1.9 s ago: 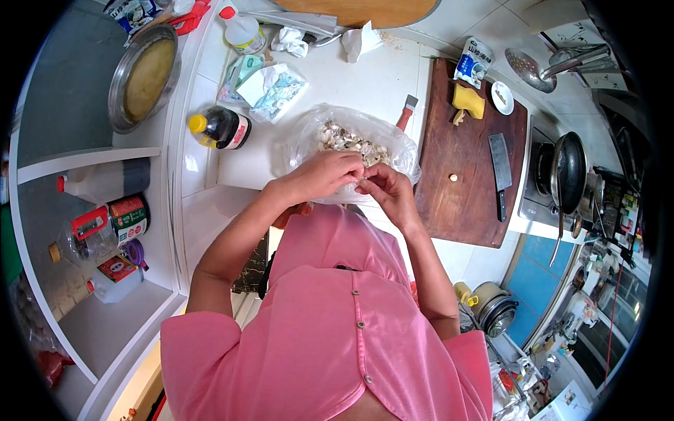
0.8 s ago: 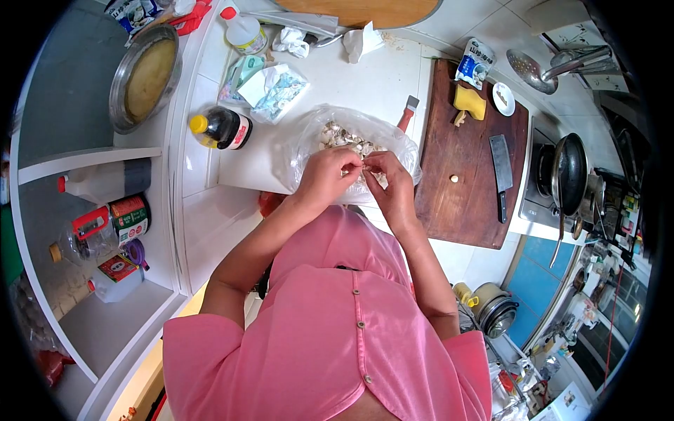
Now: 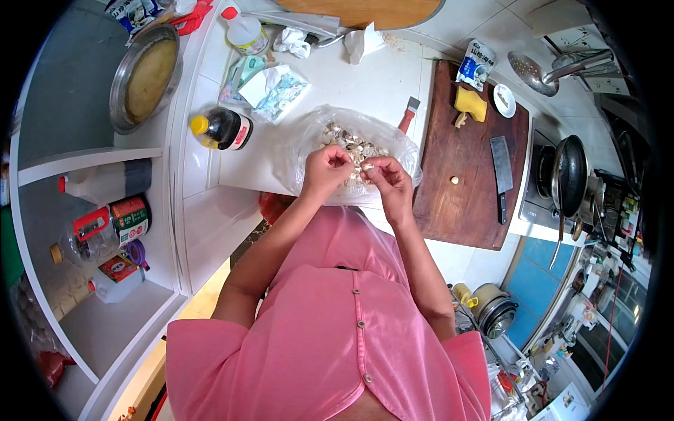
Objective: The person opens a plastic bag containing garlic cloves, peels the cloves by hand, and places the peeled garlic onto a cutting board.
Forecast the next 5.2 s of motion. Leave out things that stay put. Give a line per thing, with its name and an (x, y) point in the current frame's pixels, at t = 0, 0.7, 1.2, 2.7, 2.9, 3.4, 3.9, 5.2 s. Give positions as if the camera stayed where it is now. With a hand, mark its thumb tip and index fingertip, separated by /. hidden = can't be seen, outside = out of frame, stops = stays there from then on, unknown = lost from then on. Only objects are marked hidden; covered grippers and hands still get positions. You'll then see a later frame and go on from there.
small garlic clove: (366, 167) (371, 165) (384, 156) (369, 170) (373, 168) (375, 168) stops
left hand: (350, 167)/(347, 163) (363, 171)/(364, 165) (361, 174)/(359, 169) (359, 171)/(359, 170) (358, 169)/(357, 168) (367, 171)/(371, 164) (366, 172)/(365, 167) (370, 176)/(371, 171)
right hand: (370, 170)/(370, 163) (377, 166)/(371, 161) (391, 159)/(385, 156) (367, 180)/(368, 164) (370, 175)/(372, 162) (374, 175)/(371, 161) (374, 175)/(370, 163) (380, 175)/(374, 166)

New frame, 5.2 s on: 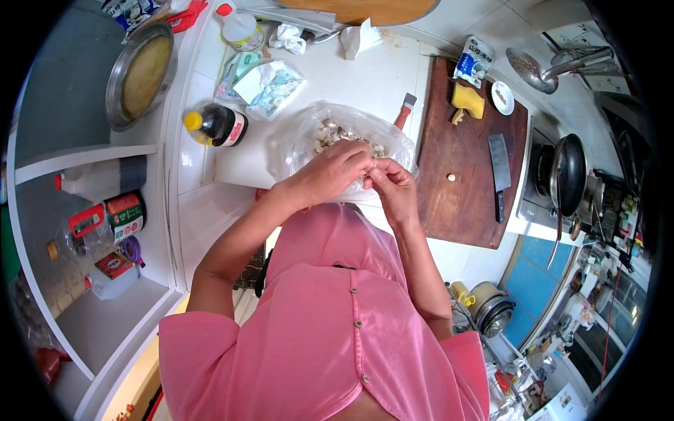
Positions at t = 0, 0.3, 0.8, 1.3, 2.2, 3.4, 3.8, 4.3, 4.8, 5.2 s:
left hand: (363, 172)/(363, 167) (348, 166)/(344, 162) (357, 167)/(356, 164) (355, 174)/(353, 171) (360, 173)/(362, 168) (359, 174)/(356, 170) (356, 172)/(352, 166) (363, 171)/(362, 167) (363, 167)/(360, 161) (360, 164)/(358, 159)
right hand: (373, 171)/(368, 161) (386, 159)/(379, 149) (363, 173)/(363, 156) (363, 179)/(361, 164) (367, 179)/(366, 167) (373, 170)/(370, 164) (367, 171)/(368, 162) (365, 176)/(368, 166) (384, 157)/(380, 151) (376, 160)/(371, 151)

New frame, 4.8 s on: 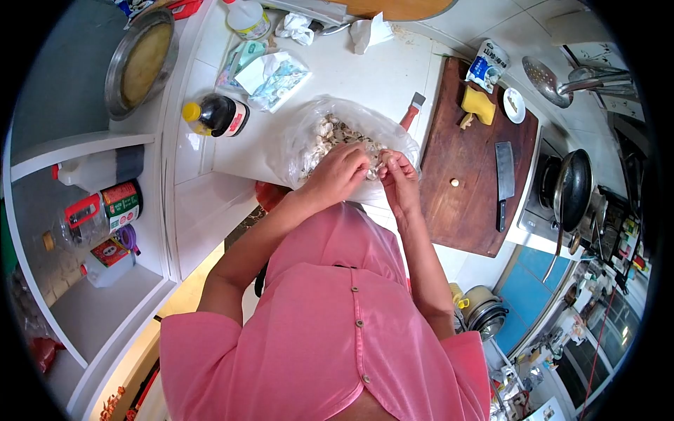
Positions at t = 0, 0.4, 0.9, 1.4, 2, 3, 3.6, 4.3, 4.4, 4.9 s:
small garlic clove: (382, 159) (375, 158) (366, 169) (363, 175) (369, 172) (377, 165) (366, 166) (400, 172) (432, 178) (459, 189)
left hand: (364, 169)/(361, 164) (361, 165)/(360, 160) (359, 172)/(356, 172) (351, 170)/(345, 171) (361, 173)/(360, 167) (362, 169)/(357, 167) (361, 171)/(358, 171) (339, 163)/(343, 162) (332, 155)/(338, 152) (341, 154)/(350, 147)
right hand: (387, 160)/(383, 153) (378, 162)/(374, 152) (370, 170)/(368, 164) (362, 178)/(360, 173) (367, 178)/(371, 169) (376, 170)/(376, 162) (366, 174)/(364, 160) (399, 177)/(399, 167) (427, 183)/(430, 174) (457, 197)/(464, 189)

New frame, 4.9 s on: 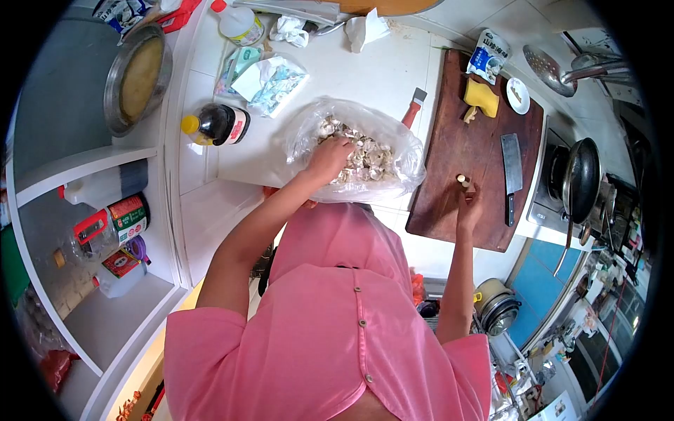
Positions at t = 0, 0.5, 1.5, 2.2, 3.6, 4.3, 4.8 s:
partial garlic bulb: (347, 144) (340, 147) (355, 156) (358, 151) (363, 152) (356, 163) (357, 162)
left hand: (344, 156)/(352, 148) (333, 149)/(335, 140) (353, 154)/(351, 156) (357, 151)/(356, 154) (359, 146)/(356, 151) (351, 151)/(356, 160) (355, 152)/(358, 157)
right hand: (464, 193)/(471, 184) (369, 171)/(369, 160) (351, 165)/(353, 146) (361, 156)/(359, 148) (356, 159)/(361, 146) (349, 169)/(354, 160) (350, 167)/(358, 157)

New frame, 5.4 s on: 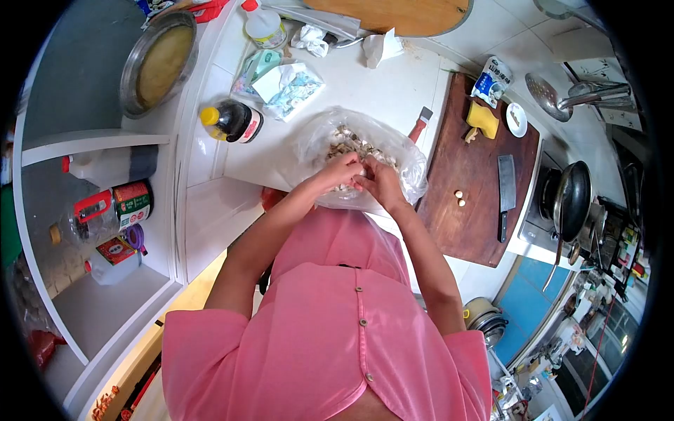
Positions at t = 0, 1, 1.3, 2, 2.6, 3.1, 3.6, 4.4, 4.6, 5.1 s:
garlic clove with papery skin: hidden (374, 156) (366, 161) (371, 159) (368, 170) (369, 177) (371, 177) (371, 164) stops
left hand: (361, 166)/(362, 170) (366, 153)/(362, 163) (360, 154)/(364, 166) (364, 164)/(363, 162) (365, 174)/(363, 168) (366, 185)/(362, 173) (367, 181)/(362, 173) (368, 167)/(364, 167) stops
right hand: (356, 178)/(365, 170) (370, 157)/(366, 158) (373, 156)/(367, 162) (377, 159)/(371, 156) (374, 166)/(371, 169) (370, 172)/(368, 176) (371, 170)/(368, 173) (377, 160)/(372, 159) stops

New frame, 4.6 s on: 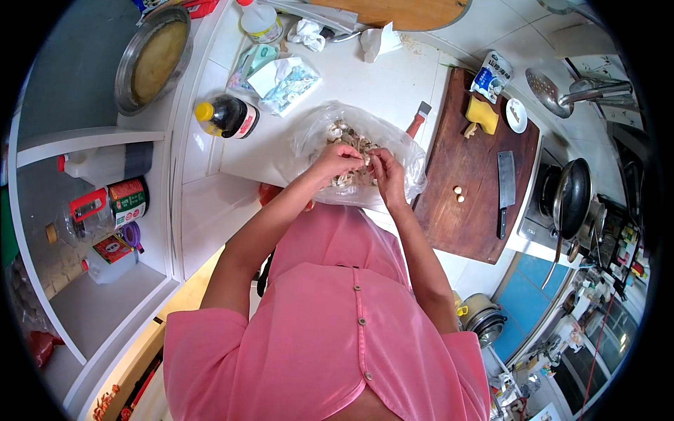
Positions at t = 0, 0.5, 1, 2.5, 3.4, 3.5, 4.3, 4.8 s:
right hand: (373, 156)/(370, 155) (375, 154)/(372, 153) (371, 165)/(367, 159) (368, 171)/(371, 162) (370, 161)/(371, 152) (368, 163)/(369, 154) stops

